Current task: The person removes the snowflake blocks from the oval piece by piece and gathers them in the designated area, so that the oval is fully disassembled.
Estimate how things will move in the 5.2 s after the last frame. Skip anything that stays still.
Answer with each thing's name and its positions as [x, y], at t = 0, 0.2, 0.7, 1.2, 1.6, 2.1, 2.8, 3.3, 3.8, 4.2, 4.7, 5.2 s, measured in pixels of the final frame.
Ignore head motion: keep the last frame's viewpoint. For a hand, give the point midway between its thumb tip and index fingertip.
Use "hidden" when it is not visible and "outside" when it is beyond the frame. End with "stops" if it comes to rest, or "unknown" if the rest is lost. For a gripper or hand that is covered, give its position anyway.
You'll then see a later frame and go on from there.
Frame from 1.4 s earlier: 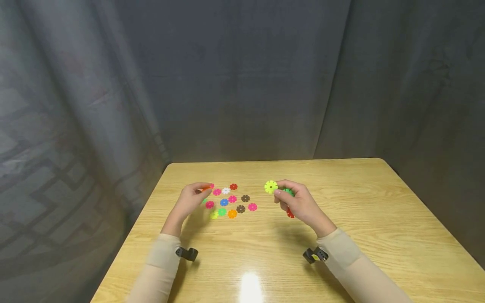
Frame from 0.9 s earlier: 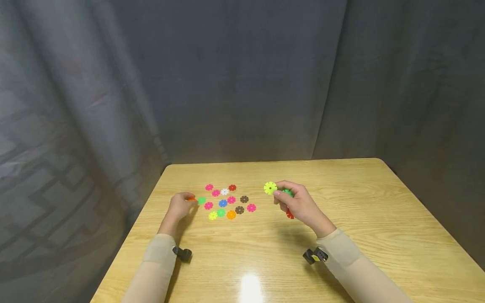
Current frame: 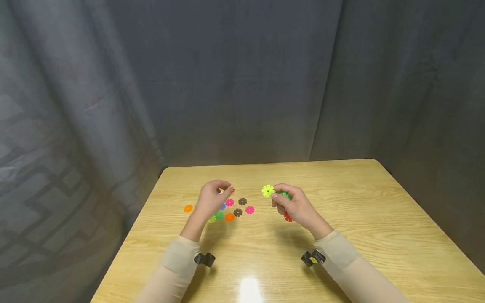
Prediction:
yellow snowflake block: [268, 191] [269, 191] [269, 192] [267, 194] [265, 194] [264, 194] [264, 192] [266, 192] [267, 192] [254, 187] [245, 188] [228, 201]
red snowflake block: [288, 218] [289, 218] [289, 217] [290, 217] [288, 216] [287, 216] [287, 216] [288, 215] [289, 215] [295, 211] stops
left hand: [233, 189] [253, 192] [271, 199] [271, 205] [271, 204] [270, 203] [269, 202] [271, 202] [269, 202] [258, 196] [250, 198] [234, 200]
right hand: [273, 197] [275, 197] [276, 197] [276, 199] [274, 200] [274, 201] [275, 200] [276, 198] [277, 199] [282, 195] stops

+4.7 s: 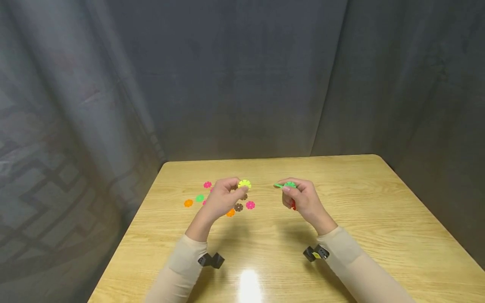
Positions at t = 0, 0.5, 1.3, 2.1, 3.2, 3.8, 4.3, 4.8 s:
yellow snowflake block: [245, 184] [228, 196] [222, 219] hidden hidden hidden hidden hidden
green snowflake block: [279, 186] [279, 186] [276, 189] [274, 191] [264, 188] stops
green snowflake block: [290, 185] [290, 186] [287, 188] [285, 191] [274, 185] [273, 188] stops
red snowflake block: [294, 206] [294, 207] [293, 209] [291, 211] [293, 193] hidden hidden [291, 195]
left hand: [249, 194] [234, 196] [230, 214] [264, 195] [269, 192] stops
right hand: [283, 190] [282, 190] [280, 193] [277, 195] stops

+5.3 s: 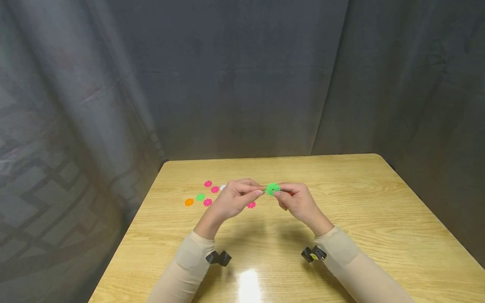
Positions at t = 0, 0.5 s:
green snowflake block: [261, 190] [244, 187]
left hand: [268, 195] [249, 190]

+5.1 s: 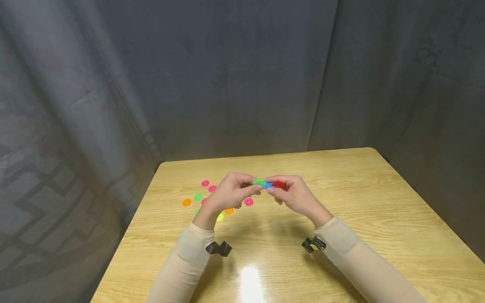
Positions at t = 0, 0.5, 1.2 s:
green snowflake block: [259, 183] [257, 185] [221, 173]
blue snowflake block: [268, 185] [267, 188] [287, 176]
red snowflake block: [279, 185] [278, 187] [298, 177]
left hand: [265, 192] [262, 194] [226, 181]
right hand: [268, 189] [267, 191] [288, 179]

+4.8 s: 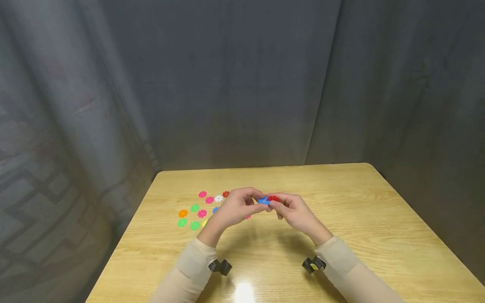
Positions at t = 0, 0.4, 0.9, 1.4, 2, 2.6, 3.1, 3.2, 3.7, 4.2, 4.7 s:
blue snowflake block: [264, 201] [262, 201] [261, 202] [253, 206] [243, 211] [238, 229] [235, 233] stops
red snowflake block: [274, 199] [272, 200] [271, 199] [278, 197] [284, 192] [281, 194] [280, 195] [280, 195] [278, 197] [274, 200] [273, 200]
left hand: [271, 206] [271, 205] [271, 205] [262, 205] [251, 215] [245, 235] [241, 239] [243, 237] [256, 210] [268, 202] [272, 204]
right hand: [270, 203] [272, 207] [271, 207] [278, 203] [284, 197] [282, 200] [281, 201] [281, 202] [279, 204] [277, 206] [276, 207]

